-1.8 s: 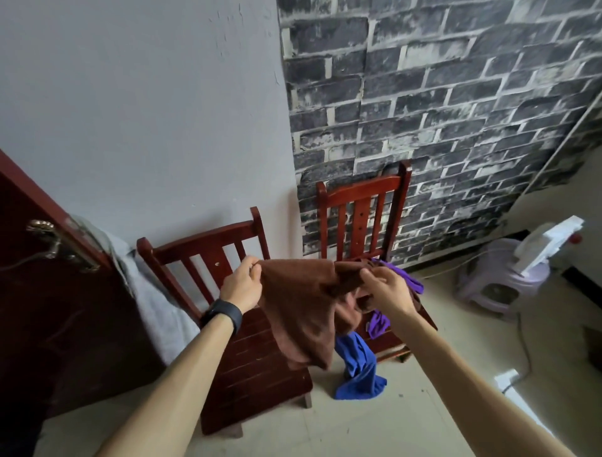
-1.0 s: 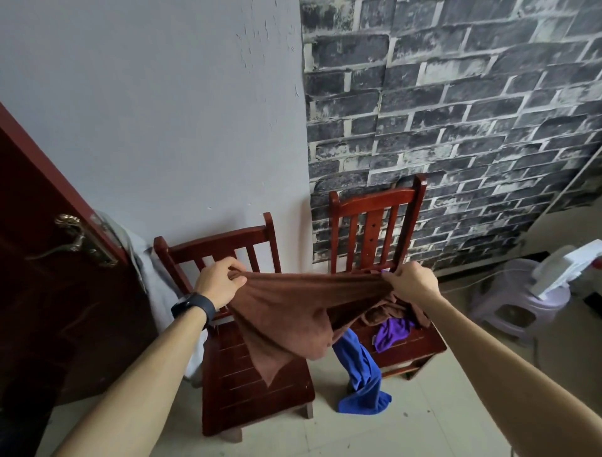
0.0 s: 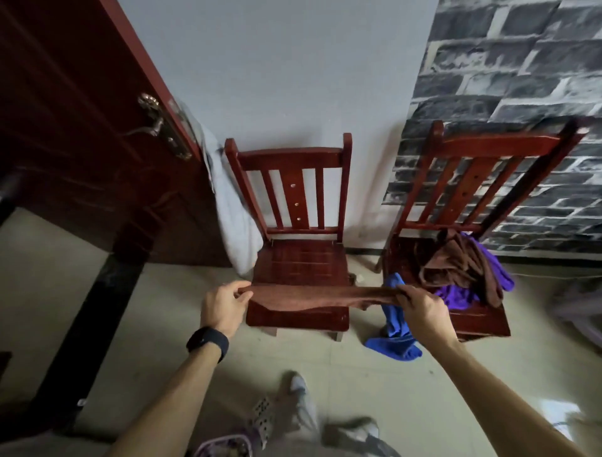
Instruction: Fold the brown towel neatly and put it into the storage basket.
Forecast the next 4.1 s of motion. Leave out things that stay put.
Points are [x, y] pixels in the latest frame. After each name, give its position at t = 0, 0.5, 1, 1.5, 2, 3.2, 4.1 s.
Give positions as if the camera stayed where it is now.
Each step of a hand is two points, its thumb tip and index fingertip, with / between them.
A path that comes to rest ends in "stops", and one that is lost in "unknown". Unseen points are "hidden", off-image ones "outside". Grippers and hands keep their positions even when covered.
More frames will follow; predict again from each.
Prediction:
brown towel: [315, 297] [292, 314] [292, 276] [295, 270] [300, 276] [299, 272] [298, 270]
left hand: [251, 293]/[250, 283] [236, 287]/[235, 283] [257, 243]/[257, 242] [264, 275]/[264, 271] [259, 308]/[254, 311] [258, 303]/[255, 310] [255, 294]/[253, 305]
right hand: [403, 300]/[397, 294] [357, 294]/[351, 288] [343, 249]/[343, 248] [336, 281]/[343, 277] [335, 316]/[339, 323] [336, 308]/[338, 310] [337, 309]/[342, 311]

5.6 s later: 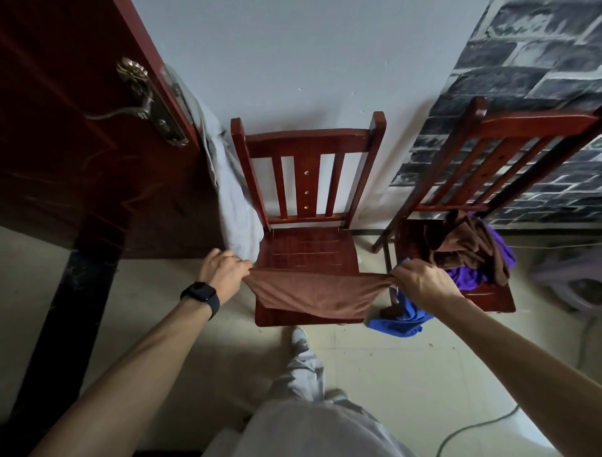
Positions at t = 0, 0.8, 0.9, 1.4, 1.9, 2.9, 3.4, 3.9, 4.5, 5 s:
brown towel: [318, 293] [311, 231] [310, 249] [310, 292] [309, 292] [310, 289] [310, 293] [317, 283] [311, 275] [316, 298]
left hand: [246, 266]/[248, 265] [251, 262]/[247, 255] [252, 284]/[250, 279] [265, 313]/[262, 314] [268, 273]/[265, 276] [278, 279]/[269, 272] [294, 293]/[287, 277] [311, 267]/[322, 249] [308, 323]/[304, 330] [295, 335]/[290, 337]
right hand: [393, 287]/[402, 282] [385, 249]/[384, 246] [382, 273]/[380, 271] [365, 320]/[364, 318] [355, 275]/[357, 276] [353, 273]/[361, 273] [328, 291]/[337, 274] [316, 315]/[334, 304] [345, 309]/[350, 310] [341, 337]/[349, 339]

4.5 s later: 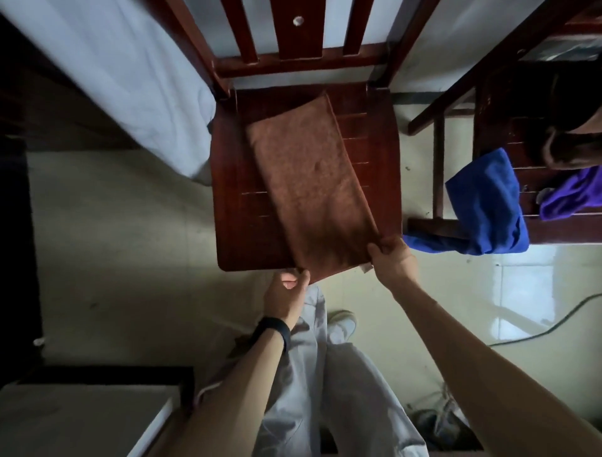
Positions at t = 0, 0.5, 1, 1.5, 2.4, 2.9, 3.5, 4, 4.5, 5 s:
brown towel: [312, 187] [321, 235] [320, 221] [319, 205] [320, 196] [321, 199] [318, 201] [364, 263] hidden hidden
left hand: [306, 270]/[300, 279] [284, 302]/[274, 303] [276, 268]/[270, 258] [277, 163]/[274, 173] [307, 211]/[305, 181] [305, 210]/[295, 174] [288, 189]/[278, 187] [325, 238]/[334, 227] unknown
right hand: [371, 245]/[379, 245] [365, 303]/[378, 305] [365, 278]/[365, 268] [371, 169]/[368, 177] [348, 198]/[356, 190] [336, 208]/[358, 179] [347, 193]/[365, 191] [408, 282]/[407, 258] unknown

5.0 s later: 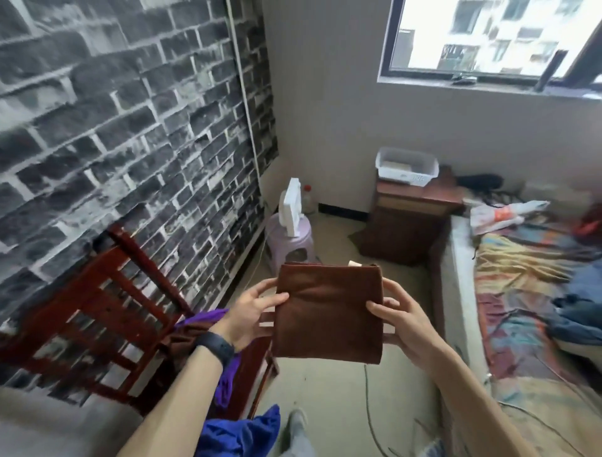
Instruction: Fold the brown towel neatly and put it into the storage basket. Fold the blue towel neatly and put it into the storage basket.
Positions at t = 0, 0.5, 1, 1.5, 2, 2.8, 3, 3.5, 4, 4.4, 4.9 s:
brown towel: [328, 313] [381, 200] [406, 161] [409, 160] [406, 160] [399, 168] [400, 167] [396, 174] [395, 175] [395, 175] hidden
left hand: [288, 298]/[289, 284] [357, 177]/[359, 175] [390, 142]/[389, 144] [396, 142]/[395, 144] [396, 141]/[395, 146] [393, 150]/[388, 147] [392, 160]/[398, 155] [387, 168]/[395, 159] [396, 151]/[395, 149] [389, 131]/[383, 130] [344, 166]/[331, 171]
right hand: [367, 307]/[367, 281] [410, 192]/[414, 181] [429, 151]/[430, 145] [428, 148]/[429, 144] [423, 148]/[423, 147] [414, 161]/[418, 163] [410, 161]/[411, 157] [407, 169]/[407, 164] [417, 150]/[414, 153] [412, 115]/[407, 117] [352, 138]/[345, 141]

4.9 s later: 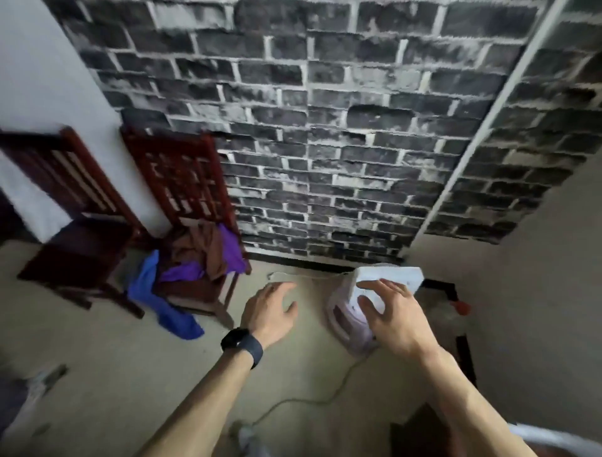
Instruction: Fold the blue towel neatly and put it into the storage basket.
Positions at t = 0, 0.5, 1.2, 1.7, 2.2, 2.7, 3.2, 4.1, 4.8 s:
blue towel: [158, 300] [158, 300] [158, 300] [158, 300] [162, 293] [134, 295] [54, 231] outside outside
left hand: [298, 302]/[294, 286] [107, 287]/[107, 274] [44, 238]/[44, 232] [63, 249]/[71, 243] [87, 270]/[95, 258] [74, 261]/[85, 256] outside outside outside
right hand: [363, 302]/[359, 292] [143, 264]/[145, 257] [90, 222]/[93, 222] [102, 243]/[114, 241] [123, 269]/[139, 262] [94, 274]/[102, 268] outside outside outside

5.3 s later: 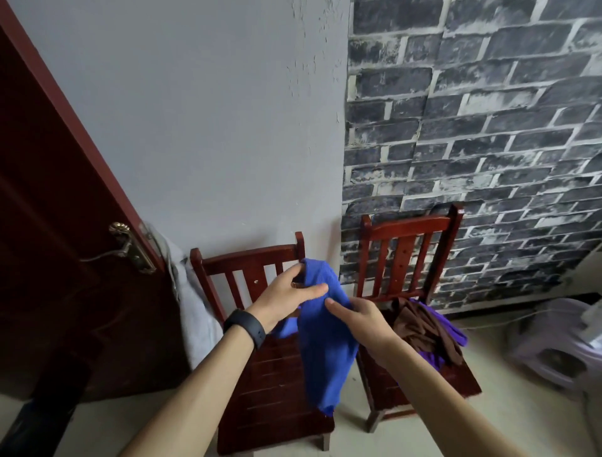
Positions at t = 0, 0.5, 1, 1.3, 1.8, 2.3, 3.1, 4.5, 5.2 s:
blue towel: [325, 332] [342, 345] [339, 358] [338, 353] [340, 368] [345, 357] [329, 395] [322, 452] [269, 399]
left hand: [325, 285]/[322, 269] [318, 325]/[325, 306] [308, 324]/[314, 326] [295, 329]/[299, 331] [278, 337]/[284, 336] [288, 334]/[286, 345] [258, 344]/[251, 341] outside [211, 394]/[207, 398]
right hand: [327, 303]/[327, 313] [343, 315]/[346, 303] [363, 313]/[367, 306] [370, 311]/[372, 303] [381, 299]/[383, 294] [389, 302]/[390, 295] [393, 392]/[390, 397] [396, 420]/[383, 406] [331, 384]/[334, 376]

